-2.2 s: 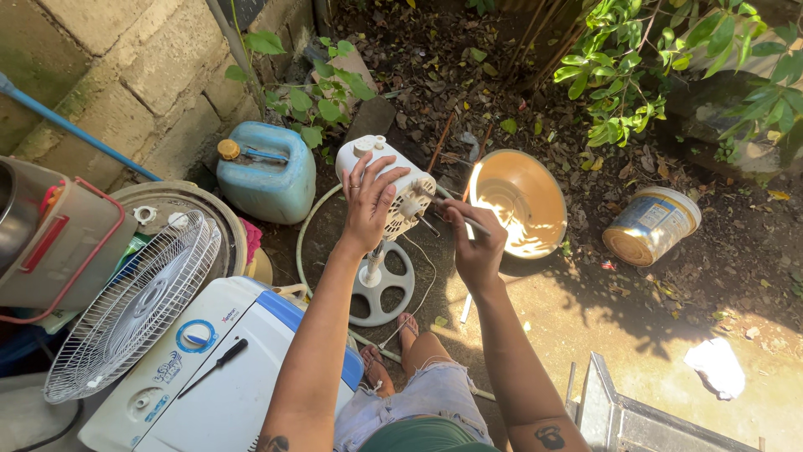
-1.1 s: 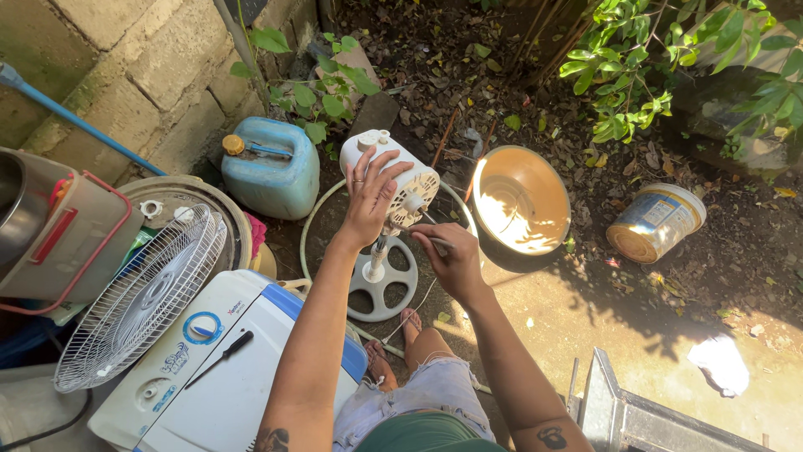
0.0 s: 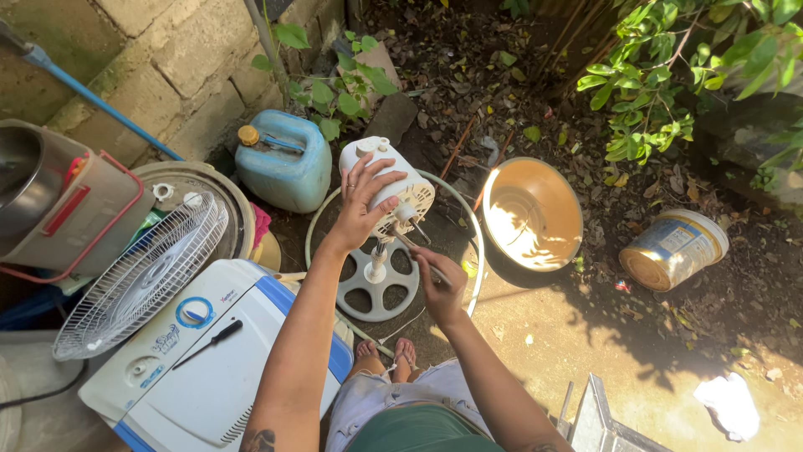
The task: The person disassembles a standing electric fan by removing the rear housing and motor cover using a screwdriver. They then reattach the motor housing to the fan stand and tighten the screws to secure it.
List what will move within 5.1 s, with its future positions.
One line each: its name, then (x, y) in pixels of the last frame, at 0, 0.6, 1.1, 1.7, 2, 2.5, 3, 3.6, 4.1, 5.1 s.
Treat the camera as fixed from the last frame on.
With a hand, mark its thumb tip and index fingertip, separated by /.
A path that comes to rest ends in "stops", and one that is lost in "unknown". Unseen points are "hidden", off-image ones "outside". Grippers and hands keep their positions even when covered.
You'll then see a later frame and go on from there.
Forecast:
small cleaning brush: (418, 254) (416, 261) (446, 243) (444, 243) (450, 242) (446, 241) (456, 222) (457, 231) (456, 229) (430, 259)
right hand: (418, 254)/(416, 246) (417, 263)/(413, 254) (441, 244)/(437, 237) (446, 238)/(441, 232) (443, 237)/(439, 231) (438, 237)/(434, 232) (454, 224)/(451, 216) (451, 230)/(447, 223) (453, 234)/(448, 227) (425, 264)/(424, 254)

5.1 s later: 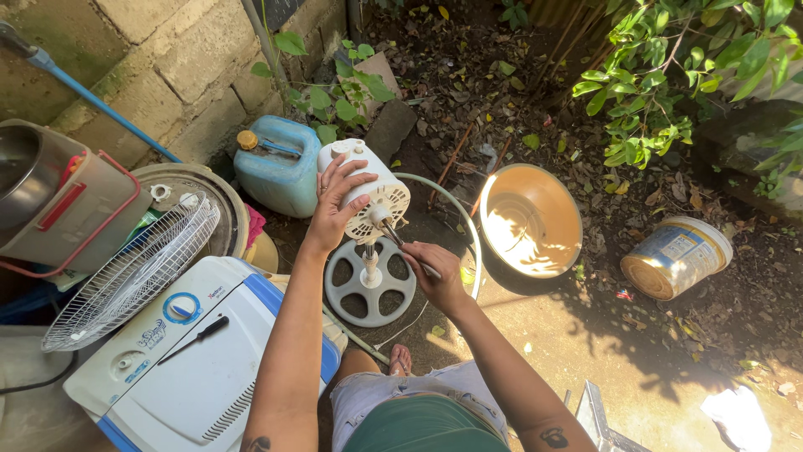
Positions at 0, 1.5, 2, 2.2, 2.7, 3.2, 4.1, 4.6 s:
small cleaning brush: (408, 251) (421, 235) (413, 215) (411, 218) (426, 184) (399, 165) (378, 257) (385, 261)
left hand: (370, 200)/(374, 182) (370, 199)/(376, 181) (370, 201)/(376, 184) (358, 189)/(376, 181) (338, 186)/(376, 183) stops
right hand: (404, 256)/(402, 246) (412, 227)/(410, 219) (409, 220)/(406, 210) (407, 218)/(404, 208) (424, 173)/(417, 178) (391, 151)/(390, 160) (375, 260)/(377, 257) (380, 264)/(381, 256)

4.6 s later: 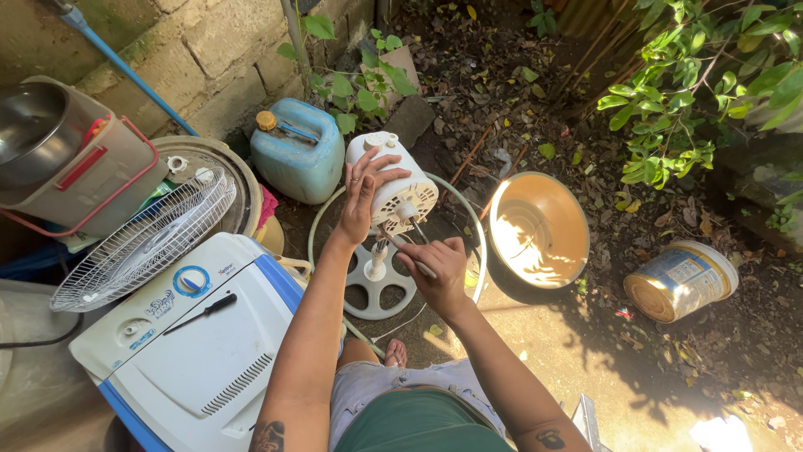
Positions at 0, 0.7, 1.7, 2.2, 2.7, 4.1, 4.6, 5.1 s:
small cleaning brush: (406, 254) (409, 257) (419, 254) (431, 258) (413, 253) (420, 239) (417, 236) (417, 233)
left hand: (368, 178)/(407, 176) (370, 177)/(407, 176) (391, 185)/(406, 178) (391, 185)/(405, 178) (389, 188)/(391, 168) (413, 235)/(420, 229) stops
right hand: (401, 255)/(403, 248) (400, 258)/(404, 251) (409, 256)/(410, 248) (423, 259)/(427, 253) (418, 278)/(409, 258) (430, 258)/(428, 246) stops

